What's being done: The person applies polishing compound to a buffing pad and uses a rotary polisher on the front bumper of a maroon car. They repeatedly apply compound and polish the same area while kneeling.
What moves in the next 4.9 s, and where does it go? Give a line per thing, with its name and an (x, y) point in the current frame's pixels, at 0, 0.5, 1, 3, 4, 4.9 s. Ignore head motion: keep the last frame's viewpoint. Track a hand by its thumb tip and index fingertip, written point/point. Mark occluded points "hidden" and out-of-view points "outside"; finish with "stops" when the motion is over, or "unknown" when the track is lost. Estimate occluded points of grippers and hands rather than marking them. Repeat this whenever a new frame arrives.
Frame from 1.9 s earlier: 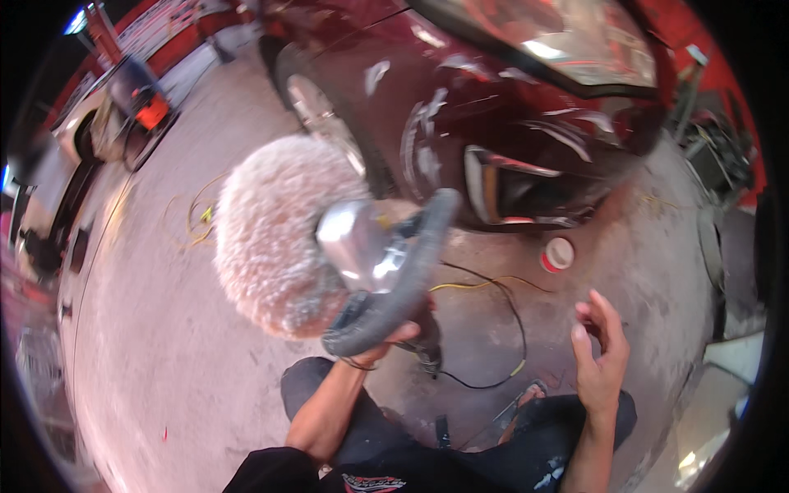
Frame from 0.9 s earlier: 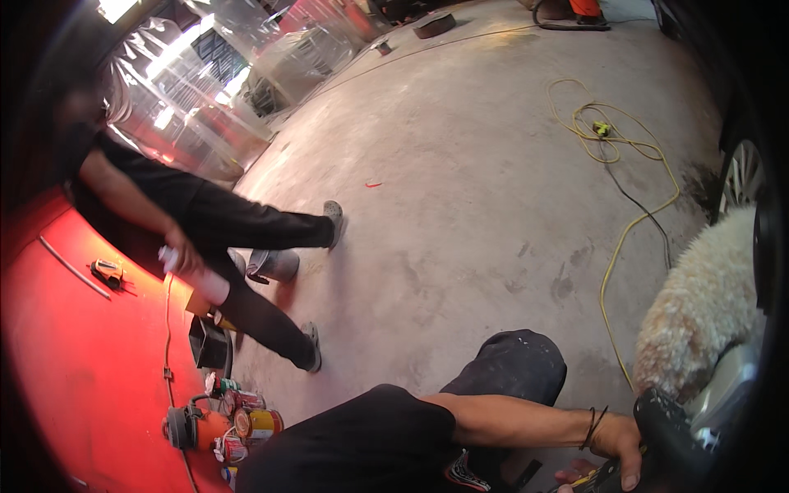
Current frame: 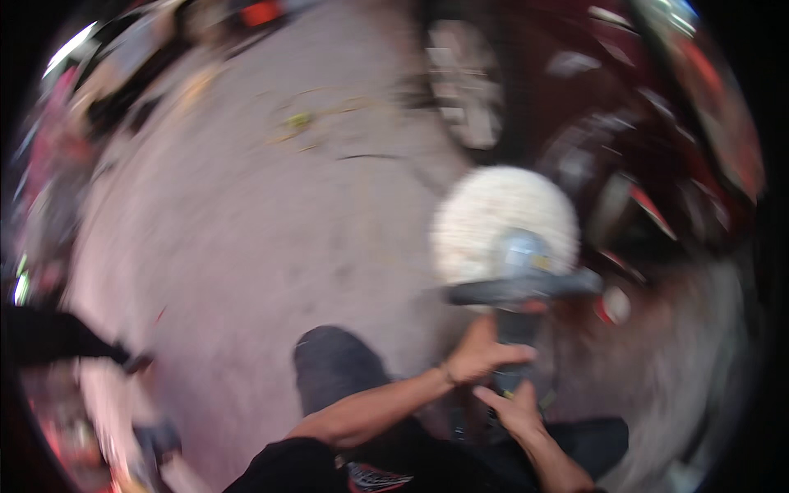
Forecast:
rotary polisher with white wool pad: (518, 265) (604, 279) (603, 258) (693, 279) (701, 277) (674, 160)
left hand: (527, 352)/(530, 320) (601, 372)/(611, 333) (602, 349)/(606, 321) (692, 387)/(687, 340) (713, 382)/(704, 347) (719, 284)/(701, 247)
right hand: (481, 393)/(497, 379) (549, 378)/(561, 369) (545, 344)/(561, 332) (627, 414)/(629, 411) (645, 437)/(650, 420) (639, 373)/(640, 342)

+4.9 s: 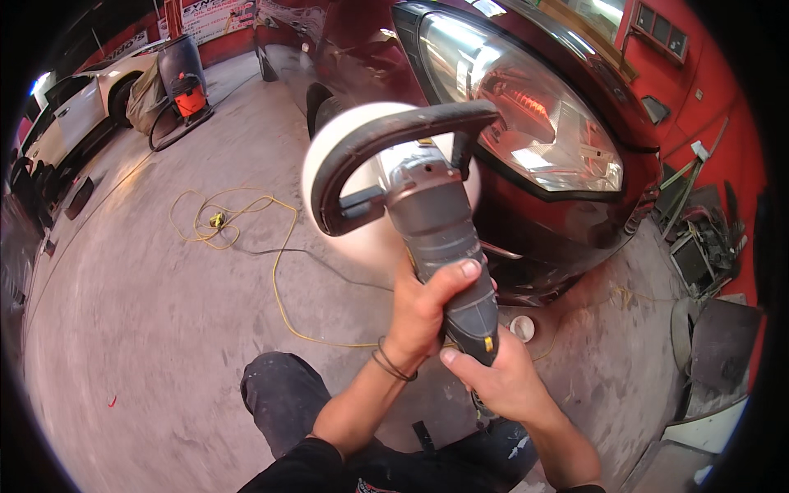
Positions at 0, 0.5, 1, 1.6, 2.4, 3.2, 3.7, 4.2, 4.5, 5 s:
rotary polisher with white wool pad: (413, 197) (381, 203) (387, 200) (446, 232) (565, 289) (596, 296) (567, 284) (585, 296) (546, 301) (459, 266)
left hand: (474, 264)/(470, 246) (414, 245)/(438, 240) (421, 246)/(449, 242) (500, 296)/(500, 280) (603, 363)/(595, 344) (597, 362)/(583, 329) (588, 359)/(579, 335) (579, 367)/(570, 329) (536, 379)/(533, 337) (473, 359)/(468, 323)
right hand: (448, 355)/(454, 335) (421, 332)/(428, 311) (429, 334)/(436, 312) (480, 380)/(481, 350) (562, 418)/(563, 403) (540, 393)/(538, 392) (536, 393)/(541, 384) (519, 386)/(522, 383) (470, 388)/(475, 385) (417, 372)/(432, 356)

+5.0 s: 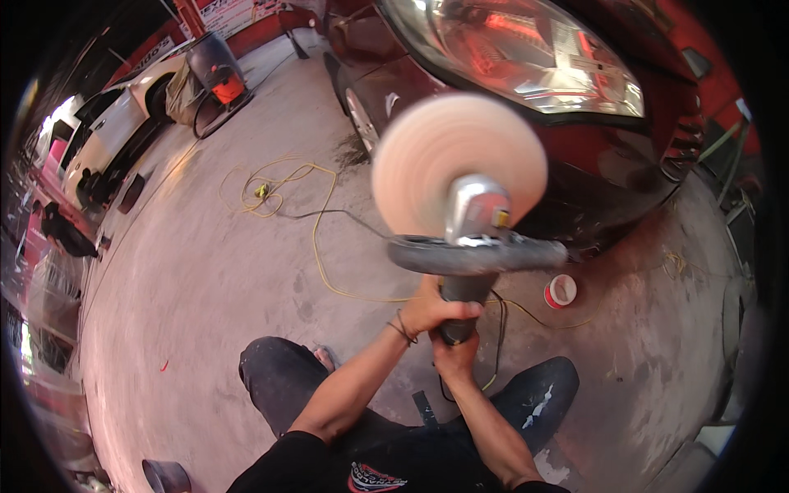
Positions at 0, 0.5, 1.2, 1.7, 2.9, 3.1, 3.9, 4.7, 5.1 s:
rotary polisher with white wool pad: (471, 210) (410, 214) (528, 242) (499, 228) (338, 126) (333, 127) (439, 192) (402, 181) (366, 176)
left hand: (477, 310)/(478, 271) (443, 286)/(459, 262) (510, 331)/(508, 282) (447, 319)/(464, 284) (334, 175)/(373, 189) (323, 168)/(372, 189) (428, 287)/(455, 267) (382, 263)/(400, 243) (364, 245)/(382, 226)
right hand: (431, 324)/(449, 308) (444, 326)/(458, 308) (466, 343)/(470, 334) (402, 343)/(434, 333) (322, 256)/(356, 248) (323, 251)/(356, 254) (407, 328)/(433, 318) (360, 271)/(378, 259) (353, 269)/(371, 256)

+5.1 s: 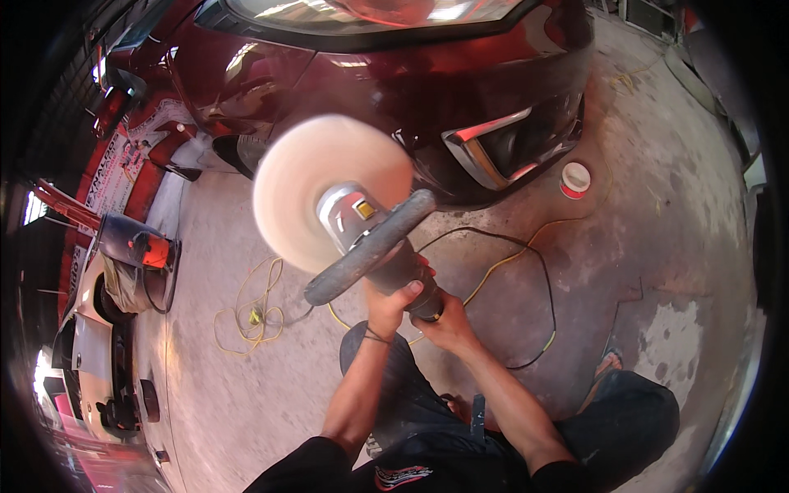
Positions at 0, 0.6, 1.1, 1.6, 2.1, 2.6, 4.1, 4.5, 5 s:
rotary polisher with white wool pad: (354, 219) (333, 200) (325, 177) (328, 153) (271, 162) (278, 158) (345, 205) (365, 163) (320, 198)
left hand: (420, 284)/(414, 253) (389, 263)/(407, 231) (376, 236)/(419, 208) (386, 219)/(411, 191) (304, 207)/(354, 180) (307, 209)/(363, 184) (367, 244)/(395, 219) (401, 238)/(421, 204) (341, 240)/(368, 214)
right hand: (413, 316)/(417, 289) (425, 313)/(437, 284) (432, 333)/(453, 297) (426, 319)/(443, 295) (372, 310)/(399, 268) (374, 305)/(409, 271) (427, 290)/(440, 270) (442, 284)/(455, 258) (398, 289)/(413, 266)

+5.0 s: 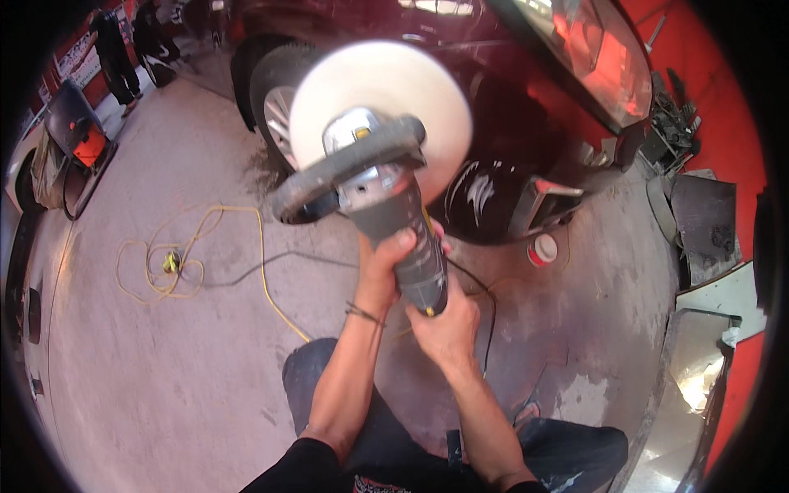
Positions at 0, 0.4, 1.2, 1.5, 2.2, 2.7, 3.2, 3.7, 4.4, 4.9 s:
rotary polisher with white wool pad: (374, 166) (411, 102) (465, 109) (368, 138) (448, 137) (433, 131) (471, 212) (439, 254) (389, 229) (400, 267)
left hand: (407, 229)/(426, 212) (458, 163)/(465, 169) (530, 190)/(493, 162) (406, 182)/(426, 185) (487, 174)/(532, 166) (476, 161)/(521, 160) (528, 260)/(541, 248) (481, 277)/(477, 268) (454, 275)/(432, 262) (460, 310)/(439, 295)
right hand: (410, 300)/(433, 281) (435, 294)/(454, 266) (453, 305)/(463, 284) (422, 286)/(440, 271) (538, 269)/(559, 241) (556, 273)/(565, 239) (552, 304)/(561, 283) (509, 306)/(518, 291) (427, 301)/(435, 290) (418, 331)/(425, 323)

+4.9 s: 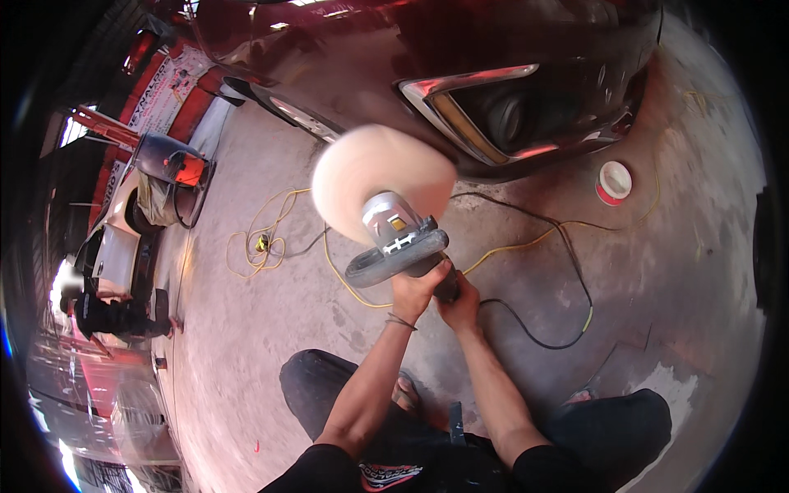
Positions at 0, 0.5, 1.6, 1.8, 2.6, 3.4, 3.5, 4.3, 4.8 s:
rotary polisher with white wool pad: (392, 219) (382, 212) (409, 193) (372, 177) (296, 109) (429, 232) (421, 229) (444, 200) (477, 246)
left hand: (449, 263)/(432, 246) (433, 278)/(423, 252) (422, 271)/(417, 250) (400, 253)/(400, 231) (293, 162)/(323, 131) (433, 250)/(481, 250) (420, 244)/(473, 241) (445, 242)/(480, 229) (500, 257)/(531, 257)
right hand: (434, 286)/(444, 278) (408, 290)/(420, 270) (415, 286)/(431, 266) (411, 282)/(429, 264) (380, 203)/(389, 178) (500, 333)/(510, 309) (493, 326)/(502, 303) (537, 325)/(547, 292) (561, 318)/(572, 301)

